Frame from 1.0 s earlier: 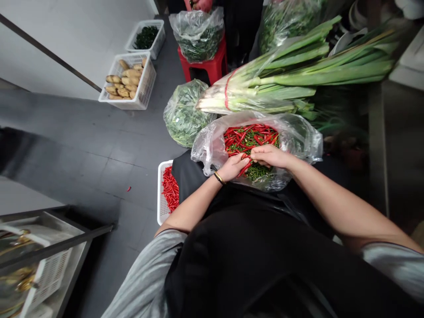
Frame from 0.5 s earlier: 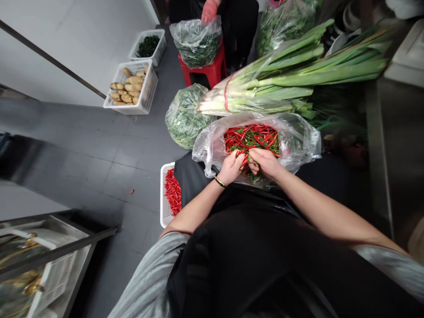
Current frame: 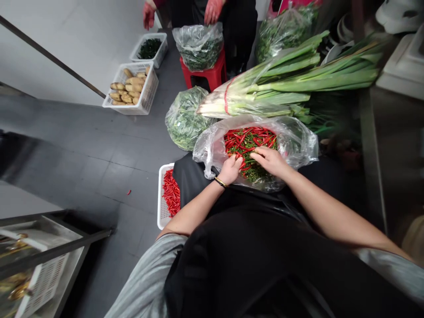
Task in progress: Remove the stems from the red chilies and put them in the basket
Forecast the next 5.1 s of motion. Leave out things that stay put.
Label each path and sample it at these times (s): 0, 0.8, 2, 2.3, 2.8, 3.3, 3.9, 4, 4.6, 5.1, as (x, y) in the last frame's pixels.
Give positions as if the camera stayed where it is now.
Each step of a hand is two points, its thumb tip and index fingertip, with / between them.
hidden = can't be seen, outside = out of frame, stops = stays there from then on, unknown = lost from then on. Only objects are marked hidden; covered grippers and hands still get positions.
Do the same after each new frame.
handful of red chilies: (237, 160) (231, 158) (240, 185) (230, 159) (232, 167) (241, 171) (237, 189) (236, 189) (237, 158) (236, 161)
left hand: (242, 157)/(239, 163) (233, 147)/(236, 156) (240, 190)/(239, 190) (244, 155)/(237, 161) (235, 151)/(238, 163) (254, 175)/(244, 174) (243, 185)/(247, 185) (245, 185)/(247, 184) (246, 151)/(243, 157) (245, 156)/(239, 161)
right hand: (248, 155)/(254, 162) (260, 156)/(256, 152) (247, 178)/(246, 180) (251, 169)/(254, 169) (259, 154)/(260, 154) (247, 168)/(247, 170) (242, 170)/(242, 169) (243, 168)/(243, 166) (244, 167)/(251, 173) (243, 169)/(255, 175)

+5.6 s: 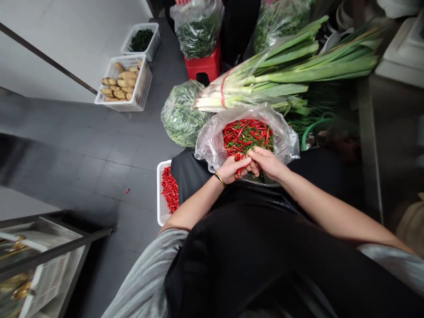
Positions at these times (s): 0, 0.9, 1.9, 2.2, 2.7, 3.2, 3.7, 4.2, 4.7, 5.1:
handful of red chilies: (240, 163) (230, 159) (233, 157) (236, 159) (236, 162) (242, 164) (237, 162) (236, 163) (237, 164) (241, 168)
single red chili: hidden hidden (267, 132) (257, 153) hidden hidden hidden hidden hidden hidden
left hand: (253, 158)/(248, 167) (243, 157)/(236, 160) (246, 152)/(236, 160) (248, 154)/(245, 160) (251, 160)/(244, 164) (254, 163)/(245, 169) (252, 161)/(245, 164) (247, 160)/(240, 164) (248, 161)/(240, 165) (254, 171)/(244, 170)
right hand: (246, 152)/(250, 161) (254, 143)/(255, 143) (264, 134)/(272, 135) (256, 144)/(261, 149) (266, 132)/(267, 131) (247, 187)/(251, 191) (260, 154)/(265, 157) (247, 137)/(244, 129) (247, 175)/(242, 171) (250, 158)/(260, 167)

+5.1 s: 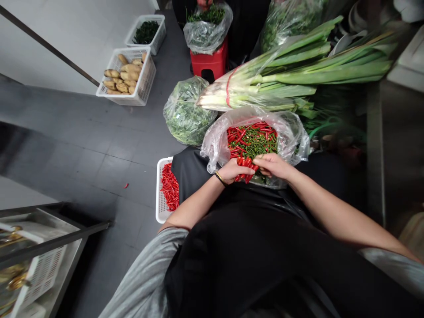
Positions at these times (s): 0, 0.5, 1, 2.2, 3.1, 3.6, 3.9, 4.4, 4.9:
handful of red chilies: (244, 168) (241, 168) (233, 161) (236, 160) (197, 173) (166, 175) hidden hidden hidden
left hand: (257, 171)/(247, 171) (252, 168)/(247, 170) (243, 158)/(243, 157) (246, 157)/(243, 158) (211, 172)/(208, 167) (172, 178)/(170, 179) unknown
right hand: (254, 158)/(264, 168) (246, 153)/(253, 154) (252, 140)/(255, 140) (248, 145)/(248, 146) (247, 168)/(254, 170) (223, 145)/(225, 124) (228, 142)/(226, 127) (245, 144)/(235, 136) (282, 145)/(277, 138)

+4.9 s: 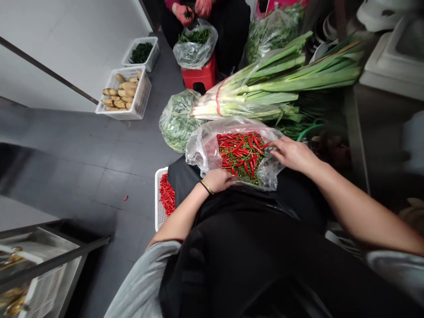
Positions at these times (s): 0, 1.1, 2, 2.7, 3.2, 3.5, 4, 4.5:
handful of red chilies: hidden hidden (245, 158) (238, 167) (243, 160) (244, 168) (235, 162) (235, 170)
left hand: (233, 182)/(232, 180) (247, 186)/(243, 189) (251, 160)/(253, 158) (244, 167)/(247, 172) (254, 151)/(249, 161) (252, 160)/(248, 170) (247, 154)/(246, 162) (245, 166)/(242, 173)
right hand: (271, 151)/(267, 144) (247, 184)/(251, 189) (262, 149)/(263, 151) (253, 158)/(258, 161) (254, 169)/(258, 169) (246, 197)/(251, 201) (268, 146)/(268, 147) (241, 138)/(245, 131)

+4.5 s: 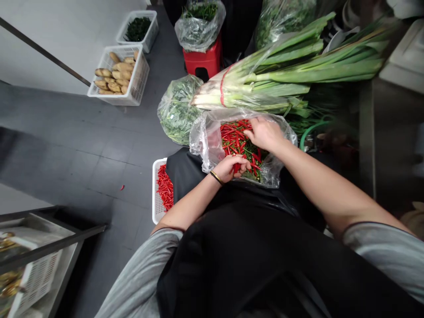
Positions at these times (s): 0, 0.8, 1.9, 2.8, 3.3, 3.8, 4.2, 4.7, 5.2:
handful of red chilies: (238, 165) (238, 160) (230, 151) (233, 169) (238, 176) (230, 162) (230, 158) (231, 162) (241, 162)
left hand: (249, 161)/(245, 169) (251, 166)/(235, 167) (247, 154)/(240, 148) (236, 172)/(239, 178) (249, 185)/(250, 185) (247, 163)/(238, 164) (246, 158)/(239, 159) (243, 160)/(242, 164) (258, 162)/(245, 166)
right hand: (245, 132)/(249, 124) (240, 149)/(253, 156) (242, 138)/(245, 142) (258, 155)/(257, 165) (242, 176)/(251, 185) (255, 148)/(256, 149) (251, 148)/(254, 150) (248, 157)/(256, 157) (249, 152)/(254, 156)

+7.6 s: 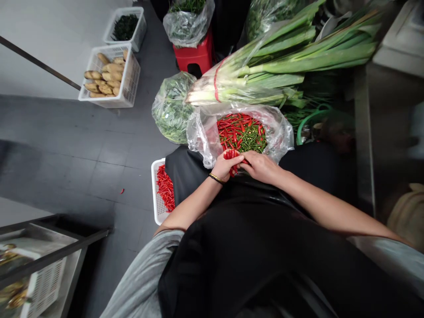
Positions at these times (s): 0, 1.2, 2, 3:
left hand: (246, 156)/(239, 155) (241, 151)/(241, 153) (238, 157)/(238, 151) (164, 167)/(158, 165)
right hand: (241, 164)/(239, 162) (248, 152)/(251, 152) (244, 156)/(245, 159) (224, 164)/(214, 159)

